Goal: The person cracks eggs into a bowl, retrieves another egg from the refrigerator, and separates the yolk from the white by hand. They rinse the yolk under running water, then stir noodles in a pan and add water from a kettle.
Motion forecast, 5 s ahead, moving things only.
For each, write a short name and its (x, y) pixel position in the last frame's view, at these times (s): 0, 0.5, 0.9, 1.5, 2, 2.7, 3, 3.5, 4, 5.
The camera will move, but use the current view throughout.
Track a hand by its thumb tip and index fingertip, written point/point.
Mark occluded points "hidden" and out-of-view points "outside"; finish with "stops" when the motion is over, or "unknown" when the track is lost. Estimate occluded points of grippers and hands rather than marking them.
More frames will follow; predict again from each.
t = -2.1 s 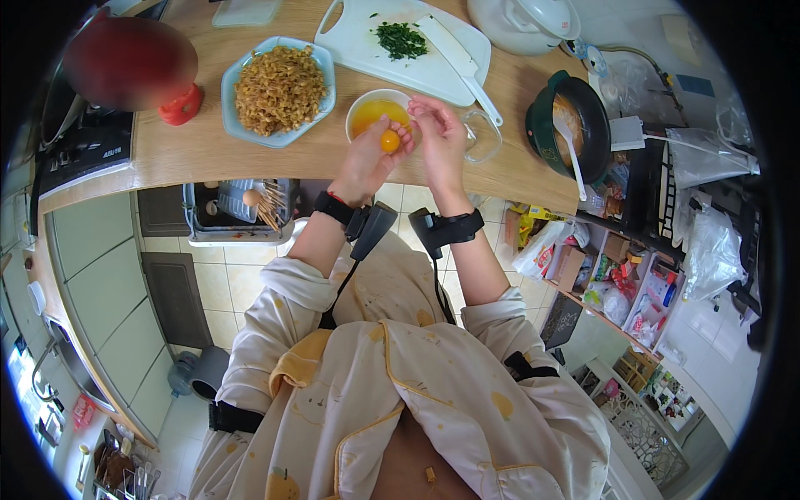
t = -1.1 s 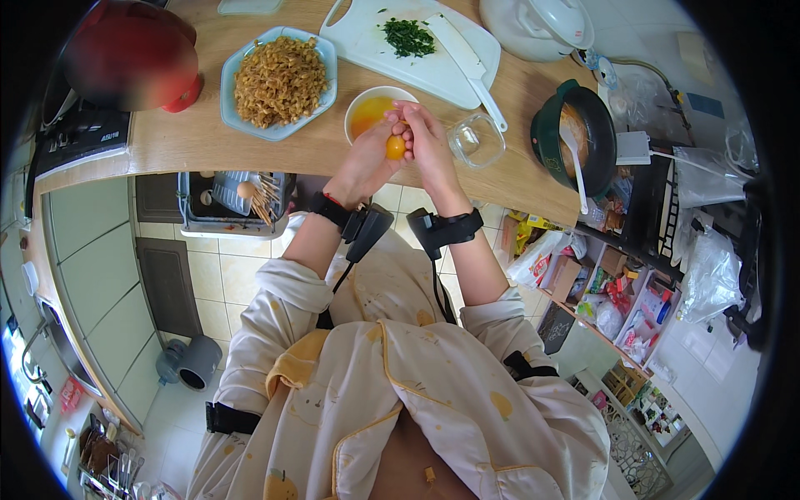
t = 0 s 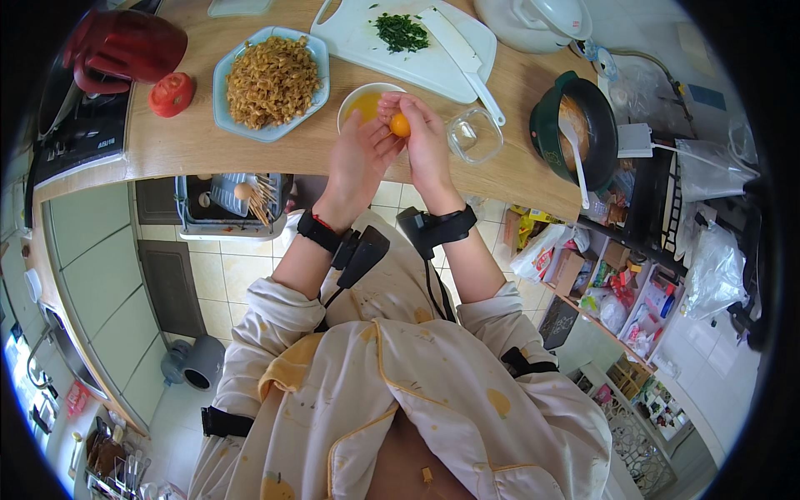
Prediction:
egg yolk: (400, 125) (397, 141) (400, 145) (396, 149) (397, 136) (395, 136) (395, 140) (403, 147) (388, 135) (401, 143)
left hand: (358, 113)/(390, 113) (391, 125)/(405, 117) (390, 122)/(407, 120) (386, 122)/(399, 132) (381, 102)/(414, 112) (370, 109)/(408, 113) (382, 111)/(416, 120) (394, 121)/(414, 121) (358, 107)/(409, 108) (397, 120)/(416, 114)
right hand: (408, 103)/(384, 101) (409, 104)/(383, 93) (415, 99)/(395, 77) (426, 95)/(405, 76) (419, 109)/(397, 100) (436, 101)/(404, 94) (437, 105)/(424, 93) (427, 110)/(420, 96) (432, 112)/(422, 96) (461, 105)/(418, 87)

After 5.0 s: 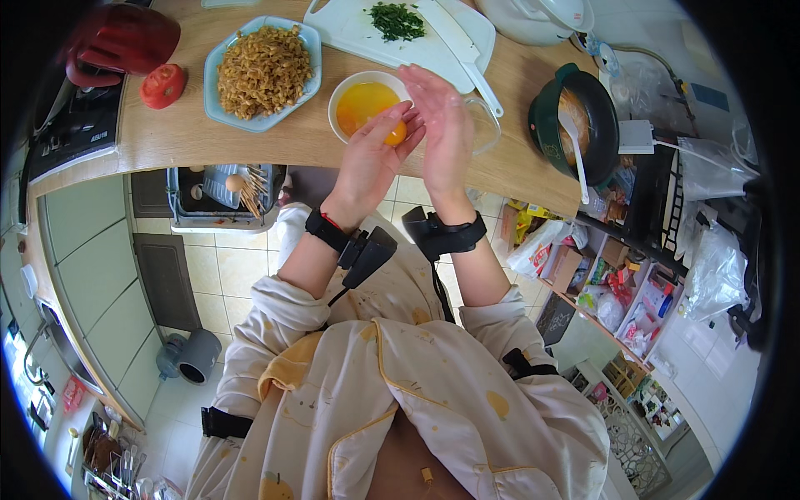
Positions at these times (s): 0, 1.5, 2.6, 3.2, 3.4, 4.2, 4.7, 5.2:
egg yolk: (394, 132) (402, 131) (403, 117) (273, 146) (178, 239) (124, 393) (89, 385) (75, 359)
metal faucet lever: hidden hidden hidden hidden hidden (50, 389) (46, 361) (49, 334)
left hand: (389, 108)/(410, 103) (387, 114)/(410, 114) (366, 104)/(405, 102) (246, 131)/(273, 124) (156, 237)/(166, 224) (124, 397)/(118, 397) (90, 388)/(85, 386) (75, 359)/(71, 358)
right hand: (456, 92)/(411, 74) (409, 134)/(405, 115) (438, 88)/(394, 84) (483, 76)/(454, 66) (409, 62)/(387, 66) (52, 296)/(60, 300) (47, 340)/(51, 331) (56, 316)/(55, 309)

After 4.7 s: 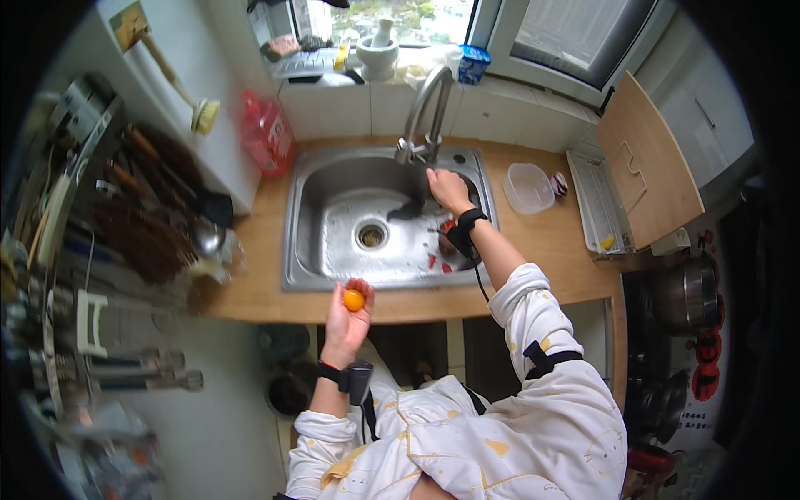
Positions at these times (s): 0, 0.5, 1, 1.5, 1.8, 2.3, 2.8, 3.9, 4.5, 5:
egg yolk: (354, 300) (374, 232) (358, 225) (353, 226) (349, 226) (343, 222) (345, 227) (363, 234) (394, 206) (399, 205)
left hand: (335, 283)/(351, 283) (363, 218)/(376, 218) (350, 212)/(361, 212) unknown
right hand: (429, 170)/(435, 184) (417, 173)/(426, 177) (415, 168)/(426, 179) (416, 168)/(426, 180) (420, 168)/(428, 179) (402, 180)/(411, 197) (396, 183)/(409, 199) (393, 191)/(390, 202) (396, 190)/(396, 186) (409, 188)/(396, 181)

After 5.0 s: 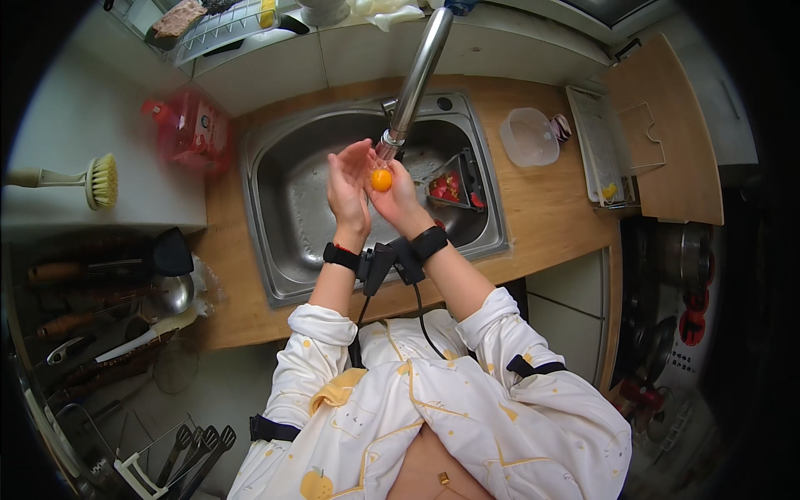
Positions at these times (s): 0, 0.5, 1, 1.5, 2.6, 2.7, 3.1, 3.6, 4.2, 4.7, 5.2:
left hand: (330, 156)/(358, 144) (355, 162)/(381, 151) (364, 163)/(391, 153) (342, 164)/(353, 151) (360, 170)/(391, 161) (363, 167)/(391, 161) (389, 190)/(378, 170) (390, 179)/(383, 167) (387, 178)/(383, 166) (384, 176)/(383, 164) (383, 173)/(381, 164)
right hand: (390, 156)/(371, 150) (401, 149)/(392, 141) (392, 174)/(395, 156) (396, 163)/(372, 161) (401, 169)/(391, 158) (404, 166)/(387, 161) (396, 160)/(371, 157) (395, 156)/(367, 151) stops

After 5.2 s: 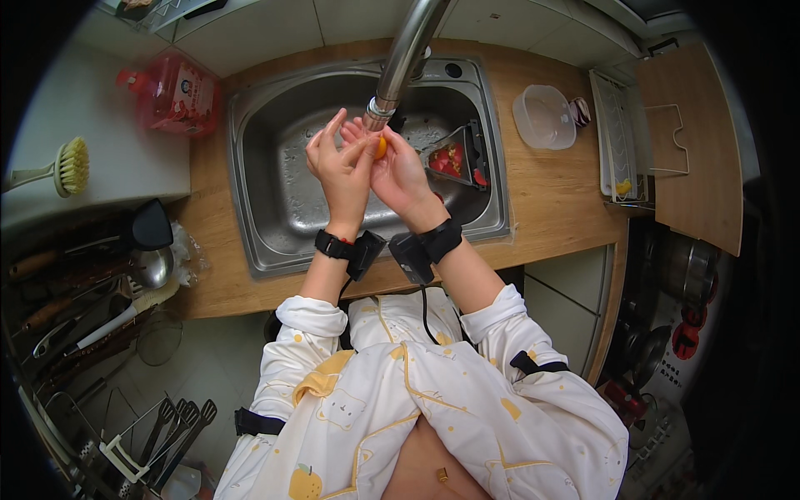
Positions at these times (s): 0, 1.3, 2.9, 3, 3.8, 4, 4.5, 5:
egg yolk: (379, 147) (368, 157) (363, 143) (363, 146) (355, 157) (364, 147) stops
left hand: (375, 143)/(374, 133) (340, 133)/(374, 120) (337, 144)/(361, 136) (341, 144)/(366, 136) (338, 140)/(358, 129) (339, 128)/(365, 115) (313, 144)/(333, 125) (347, 135)/(364, 126)
right hand: (387, 127)/(355, 119) (385, 127)/(373, 113) (368, 129)/(349, 124) (367, 130)/(348, 125) (380, 112)/(360, 113) (385, 122)/(368, 116) (370, 130)/(348, 122) (381, 121)/(373, 114)

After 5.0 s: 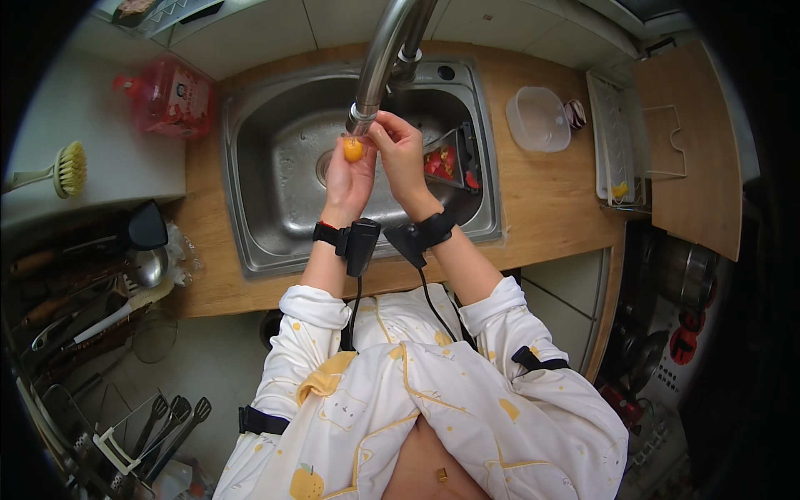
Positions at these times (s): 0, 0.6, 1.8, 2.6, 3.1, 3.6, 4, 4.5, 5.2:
egg yolk: (354, 150) (354, 149) (348, 149) (338, 171) (337, 150) (336, 132) (471, 270) (560, 382) (566, 422)
left hand: (337, 138)/(354, 129) (344, 136)/(359, 135) (325, 147)/(343, 135) (327, 158)/(341, 159) (289, 159)/(288, 172) (353, 114)/(355, 122) (502, 212)/(498, 219) (568, 380)/(564, 384) (573, 419)/(570, 421)
right hand: (369, 125)/(361, 117) (366, 120)/(365, 120) (348, 127)/(333, 133) (406, 92)/(387, 98) (431, 196)/(430, 193) (490, 409)/(491, 404) (439, 451)/(439, 450) (467, 491)/(467, 491) (543, 493)/(544, 495)

